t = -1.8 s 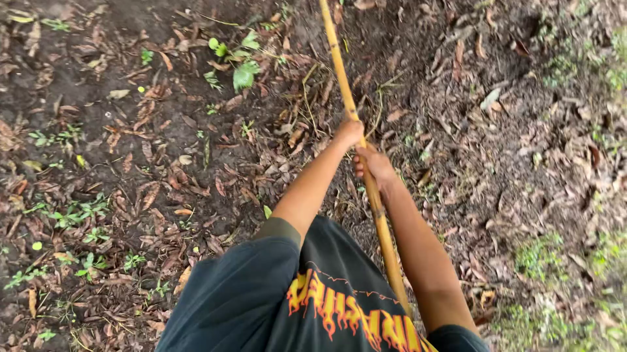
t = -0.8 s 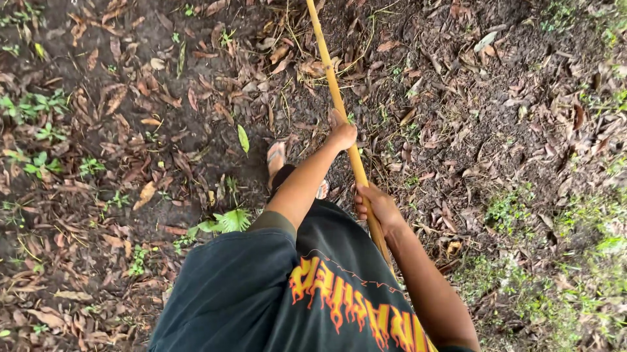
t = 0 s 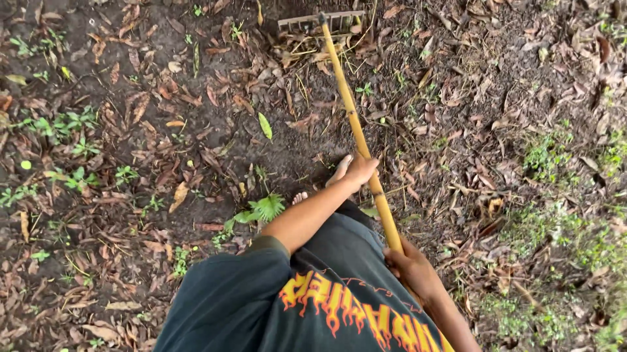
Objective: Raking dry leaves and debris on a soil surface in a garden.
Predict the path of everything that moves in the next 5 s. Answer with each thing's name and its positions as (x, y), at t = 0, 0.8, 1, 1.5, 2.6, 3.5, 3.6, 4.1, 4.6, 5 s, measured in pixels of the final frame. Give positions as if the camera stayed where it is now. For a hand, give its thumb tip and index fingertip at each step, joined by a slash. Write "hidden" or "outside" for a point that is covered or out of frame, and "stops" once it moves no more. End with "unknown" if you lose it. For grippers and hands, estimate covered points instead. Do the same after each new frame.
bamboo-handled rake: (361, 145) (398, 51) (392, 57) (364, 69) outside outside outside outside (390, 23) (340, 40)
left hand: (377, 160)/(371, 156) (396, 64)/(377, 56) (400, 72)/(398, 73) (374, 98)/(370, 101) outside outside outside outside (386, 52)/(376, 35) (342, 67)/(336, 47)
right hand: (386, 248)/(387, 249) (399, 71)/(399, 82) (403, 91)/(399, 98) (367, 156)/(364, 158) outside outside outside (439, 6)/(433, 12) (378, 64)/(374, 67) (315, 90)/(306, 93)

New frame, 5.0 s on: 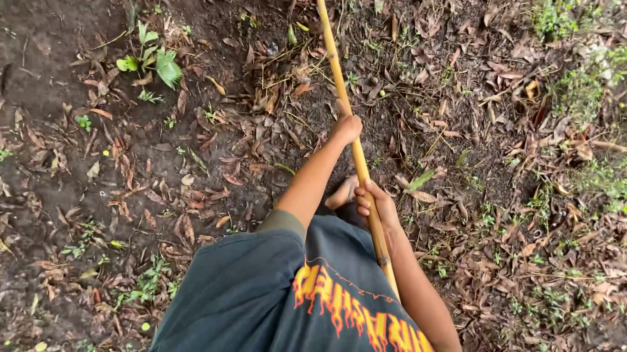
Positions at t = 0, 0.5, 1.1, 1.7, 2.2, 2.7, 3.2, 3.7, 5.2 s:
bamboo-handled rake: (345, 108) (349, 167) (370, 218) (271, 55) outside outside (338, 105) (377, 156) (179, 42)
left hand: (353, 118)/(333, 102) (360, 166)/(338, 150) (383, 216)/(359, 197) (294, 64)/(272, 55) outside (279, 11)/(281, 24) (355, 109)/(352, 116) (385, 151)/(371, 153) (211, 40)/(192, 46)
right hand: (368, 178)/(360, 183) (384, 268)/(379, 278) (420, 349)/(413, 343) (321, 159)/(325, 160) outside (303, 41)/(297, 52) (416, 163)/(410, 171) (494, 241)/(502, 256) (221, 91)/(234, 96)

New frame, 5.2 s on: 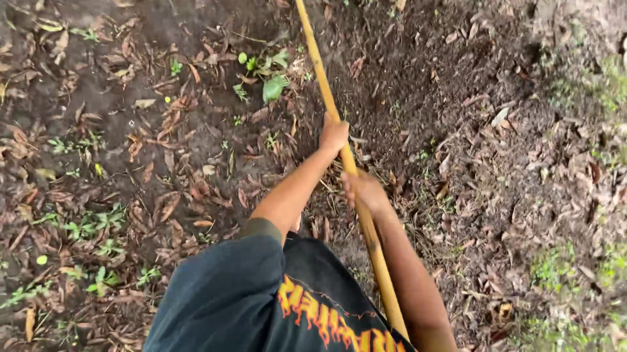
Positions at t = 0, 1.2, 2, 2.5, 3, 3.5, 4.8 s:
bamboo-handled rake: (332, 112) (370, 240) (352, 346) outside (475, 312) (540, 249) (468, 258)
left hand: (345, 120)/(326, 110) (378, 235)/(374, 243) (366, 336)/(360, 337) outside (466, 307)/(457, 303) (520, 254)/(509, 253) (445, 264)/(438, 259)
right hand: (343, 174)/(348, 183) (393, 307)/(385, 289) outside outside outside (544, 331)/(542, 309) outside/(452, 350)

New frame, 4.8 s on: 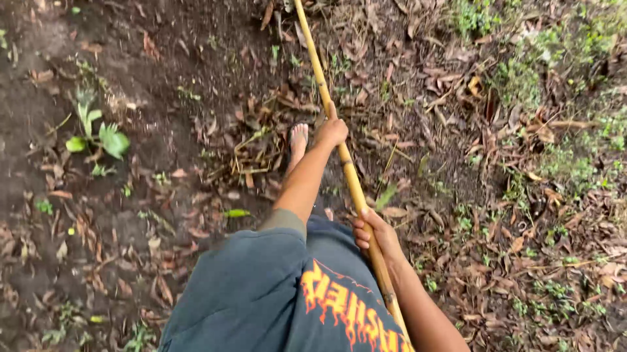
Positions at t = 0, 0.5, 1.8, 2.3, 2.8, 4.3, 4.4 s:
bamboo-handled rake: (329, 110) (318, 201) outside (320, 314) (345, 165) (303, 324) (304, 337)
left hand: (343, 128)/(339, 129) (330, 205)/(318, 180) outside (334, 303)/(337, 289) (356, 172)/(349, 146) (313, 312)/(301, 286) (315, 328)/(302, 303)
right hand: (364, 210)/(359, 207) (346, 315)/(342, 314) outside outside (344, 205)/(342, 216) outside outside

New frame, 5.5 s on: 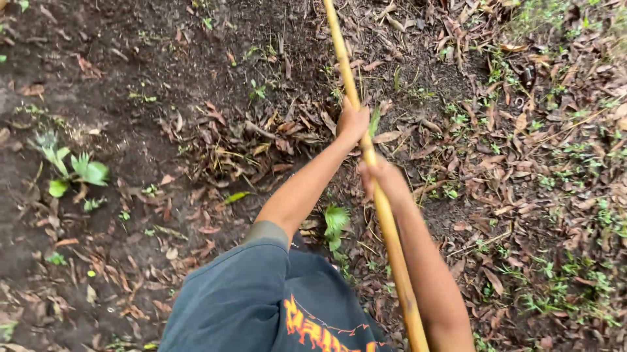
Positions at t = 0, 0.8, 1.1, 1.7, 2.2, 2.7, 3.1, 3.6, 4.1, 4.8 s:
bamboo-handled rake: (353, 100) (344, 90) (335, 141) (333, 241) (344, 290) (275, 250) (142, 148) (61, 99) (96, 115) outside
left hand: (365, 109)/(351, 100) (349, 102)/(333, 94) (340, 154)/(327, 143) (340, 242)/(322, 224) (358, 293)/(347, 279) (301, 242)/(289, 233) (180, 144)/(177, 145) (101, 94)/(99, 104) (140, 112)/(138, 117) (0, 49)/(11, 58)
right hand: (364, 166)/(361, 163) (356, 158)/(343, 154) (352, 231)/(338, 225) (360, 341)/(346, 334) outside outside (192, 235)/(193, 228) (79, 126)/(76, 133) (133, 159)/(134, 163) outside

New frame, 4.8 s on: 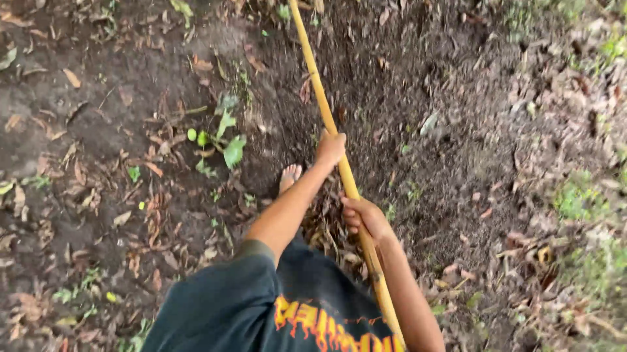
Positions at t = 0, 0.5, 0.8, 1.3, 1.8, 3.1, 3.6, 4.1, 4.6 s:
bamboo-handled rake: (330, 127) (307, 24) (302, 27) (318, 126) (342, 245) outside outside outside outside
left hand: (343, 137)/(334, 135) (322, 51)/(302, 38) (314, 55)/(291, 37) (326, 144)/(308, 123) (350, 255)/(331, 228) outside outside outside outside
right hand: (346, 199)/(340, 197) (322, 60)/(316, 64) (322, 84)/(317, 90) (345, 219)/(337, 224) outside outside outside outside outside

